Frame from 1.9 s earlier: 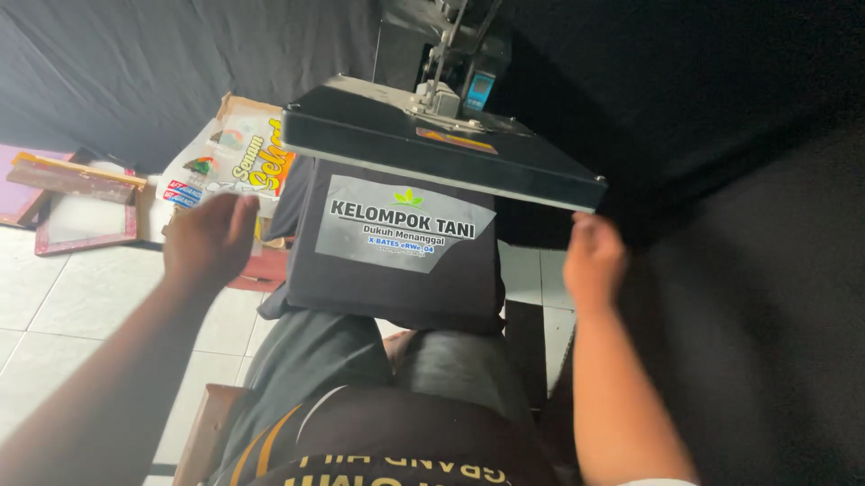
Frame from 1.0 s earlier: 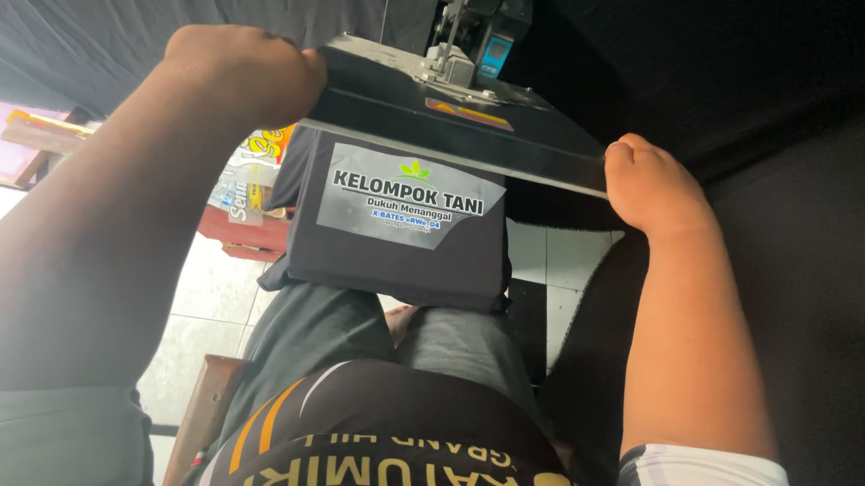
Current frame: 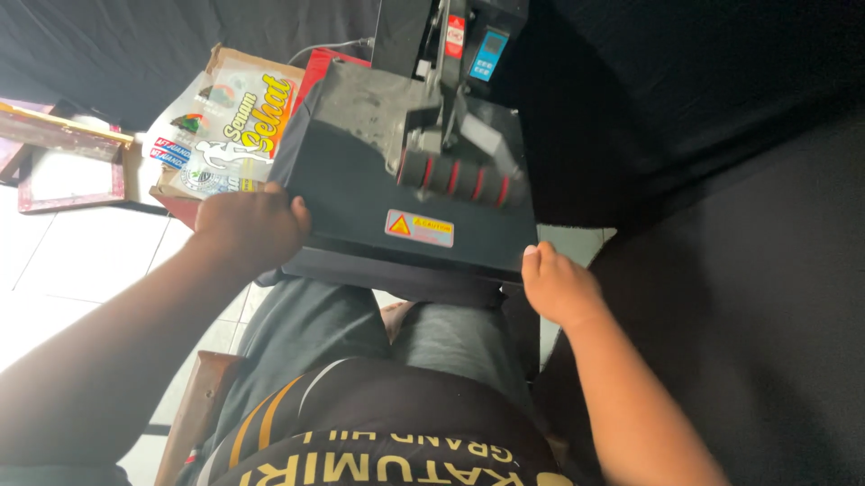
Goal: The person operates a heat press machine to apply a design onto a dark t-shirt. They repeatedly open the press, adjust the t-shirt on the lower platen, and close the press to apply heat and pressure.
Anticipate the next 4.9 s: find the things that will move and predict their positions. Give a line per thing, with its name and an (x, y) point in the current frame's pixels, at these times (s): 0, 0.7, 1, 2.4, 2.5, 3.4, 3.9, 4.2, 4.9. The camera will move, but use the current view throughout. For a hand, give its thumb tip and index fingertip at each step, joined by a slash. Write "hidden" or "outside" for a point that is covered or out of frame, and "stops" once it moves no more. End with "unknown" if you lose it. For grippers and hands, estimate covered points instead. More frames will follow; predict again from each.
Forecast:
black heat press upper platen with handle: (412, 169) (407, 190) (407, 192) (414, 182) stops
left hand: (301, 201)/(272, 215) (294, 240)/(268, 236) (296, 240)/(266, 231) (374, 222)/(360, 179) (373, 223)/(359, 181) (374, 232)/(365, 173) (375, 226)/(370, 186) (374, 215)/(356, 177) (342, 200)/(314, 166)
right hand: (530, 249)/(537, 262) (503, 285)/(514, 294) (504, 285)/(513, 291) (459, 247)/(470, 211) (458, 248)/(470, 211) (461, 253)/(471, 205) (459, 250)/(464, 215) (465, 245)/(479, 204) (474, 234)/(503, 206)

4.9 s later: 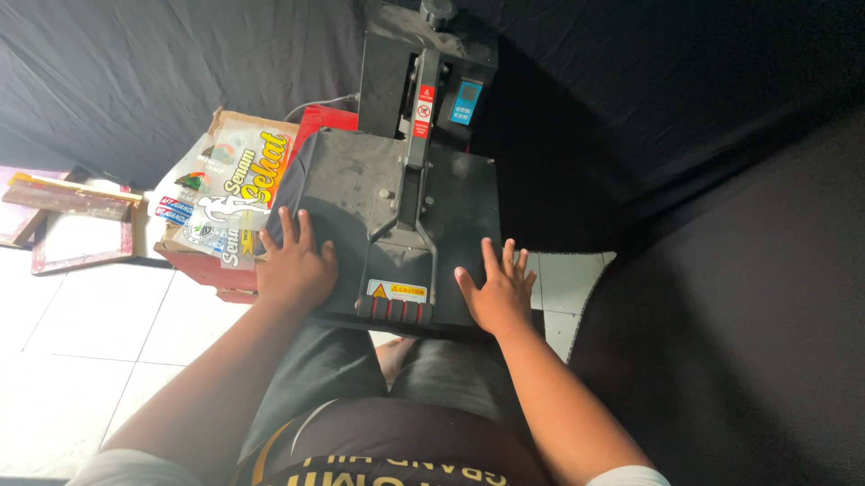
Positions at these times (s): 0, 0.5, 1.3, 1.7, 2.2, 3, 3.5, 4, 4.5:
left hand: (330, 245)/(304, 215) (365, 270)/(360, 235) (354, 253)/(325, 218) (355, 254)/(325, 214) (363, 274)/(357, 232) (364, 327)/(349, 281) (321, 290)/(310, 254) (362, 243)/(339, 205) (356, 261)/(338, 225)
right hand: (458, 270)/(485, 241) (445, 285)/(443, 256) (451, 284)/(463, 241) (455, 280)/(470, 239) (462, 275)/(483, 242) (440, 325)/(452, 284) (445, 327)/(455, 285) (361, 330)/(376, 286) (376, 315)/(400, 305)

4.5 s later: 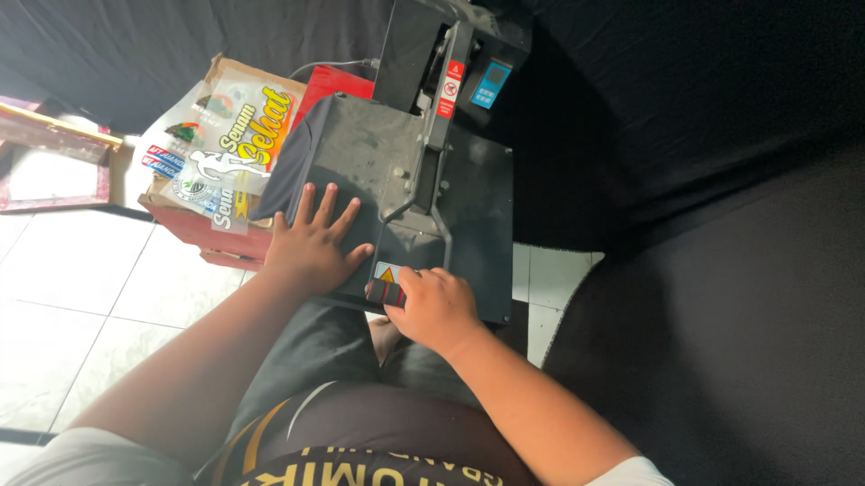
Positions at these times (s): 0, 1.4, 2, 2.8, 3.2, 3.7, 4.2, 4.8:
black heat press upper platen with handle: (409, 205) (409, 205) (409, 205) (409, 205) (413, 203) (415, 202) (414, 204) (439, 160)
left hand: (371, 246)/(353, 205) (357, 246)/(346, 225) (427, 331)/(428, 284) (426, 319)/(419, 283) (444, 319)/(438, 276) (297, 262)/(321, 242) (290, 269)/(318, 244) (288, 158)/(321, 153)
right hand: (386, 304)/(413, 296) (385, 309)/(402, 277) (455, 267)/(469, 233) (510, 309)/(493, 282) (515, 311)/(497, 281) (517, 312)/(497, 282) (516, 314)/(496, 285) (597, 234)/(560, 223)

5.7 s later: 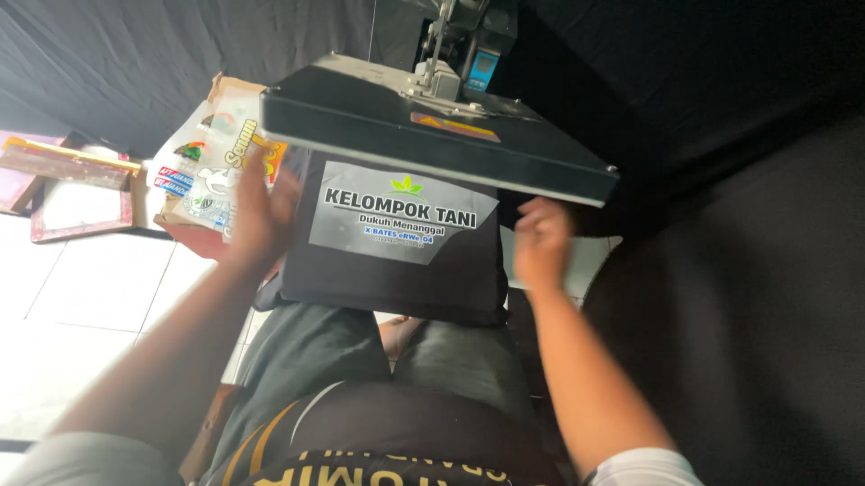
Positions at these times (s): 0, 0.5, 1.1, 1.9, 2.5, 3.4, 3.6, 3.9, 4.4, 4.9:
left hand: (307, 187)/(301, 142) (342, 273)/(342, 237) (331, 279)/(334, 246) (333, 281)/(332, 247) (295, 241)/(269, 210) (295, 195)/(281, 214) (279, 194)/(267, 199) (268, 195)/(241, 183) (286, 275)/(289, 271) (271, 252)/(256, 223)
right hand: (530, 216)/(524, 229) (439, 293)/(432, 262) (430, 305)/(423, 271) (437, 306)/(429, 274) (504, 262)/(540, 249) (511, 236)/(506, 252) (526, 244)/(521, 249) (530, 245)/(525, 245) (517, 301)/(514, 295) (523, 286)/(528, 265)

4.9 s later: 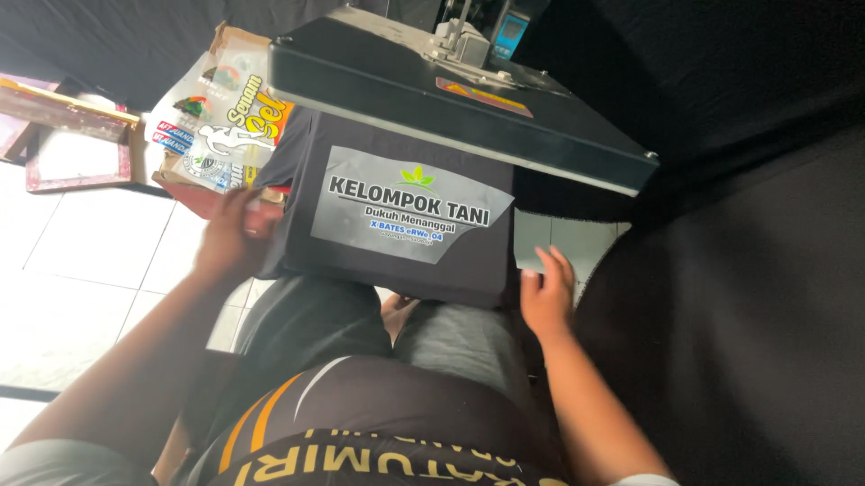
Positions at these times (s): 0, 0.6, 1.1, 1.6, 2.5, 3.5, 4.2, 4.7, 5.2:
left hand: (274, 223)/(259, 191) (351, 282)/(302, 191) (285, 266)/(290, 210) (266, 266)/(251, 214) (367, 269)/(365, 227) (367, 269)/(350, 224) (362, 265)/(350, 219) (362, 264)/(353, 219) (357, 254)/(354, 217)
right hand: (530, 272)/(537, 251) (468, 285)/(510, 239) (473, 311)/(494, 269) (504, 273)/(507, 252) (428, 287)/(424, 250) (427, 289)/(429, 249) stops

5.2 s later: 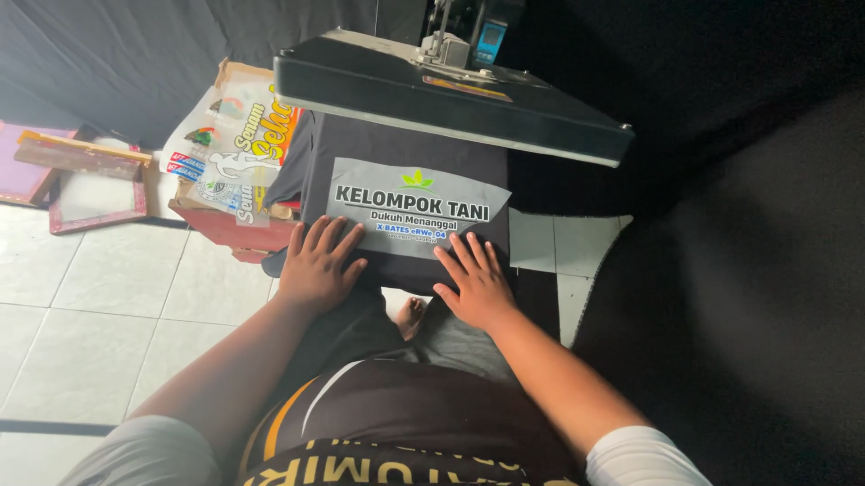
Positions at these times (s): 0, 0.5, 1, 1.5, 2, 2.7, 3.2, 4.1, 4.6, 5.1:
black heat press upper platen with handle: (454, 92) (454, 92) (454, 92) (454, 92) (461, 96) (433, 132) (419, 168) (415, 178) (419, 171) (419, 171)
left hand: (365, 263)/(360, 228) (363, 265)/(352, 229) (349, 255)/(315, 212) (267, 184)/(263, 200) (295, 37)/(261, 103) (261, 155)/(278, 162) (289, 220)/(278, 239) (298, 238)/(284, 268) (387, 217)/(369, 178) (385, 220)/(368, 177)
right hand: (436, 288)/(436, 250) (435, 291)/(438, 251) (475, 276)/(488, 240) (577, 236)/(578, 238) (628, 113)/(623, 165) (593, 184)/(610, 226) (536, 257)/(551, 287) (521, 273)/(533, 293) (464, 232)/(478, 192) (463, 232)/(475, 198)

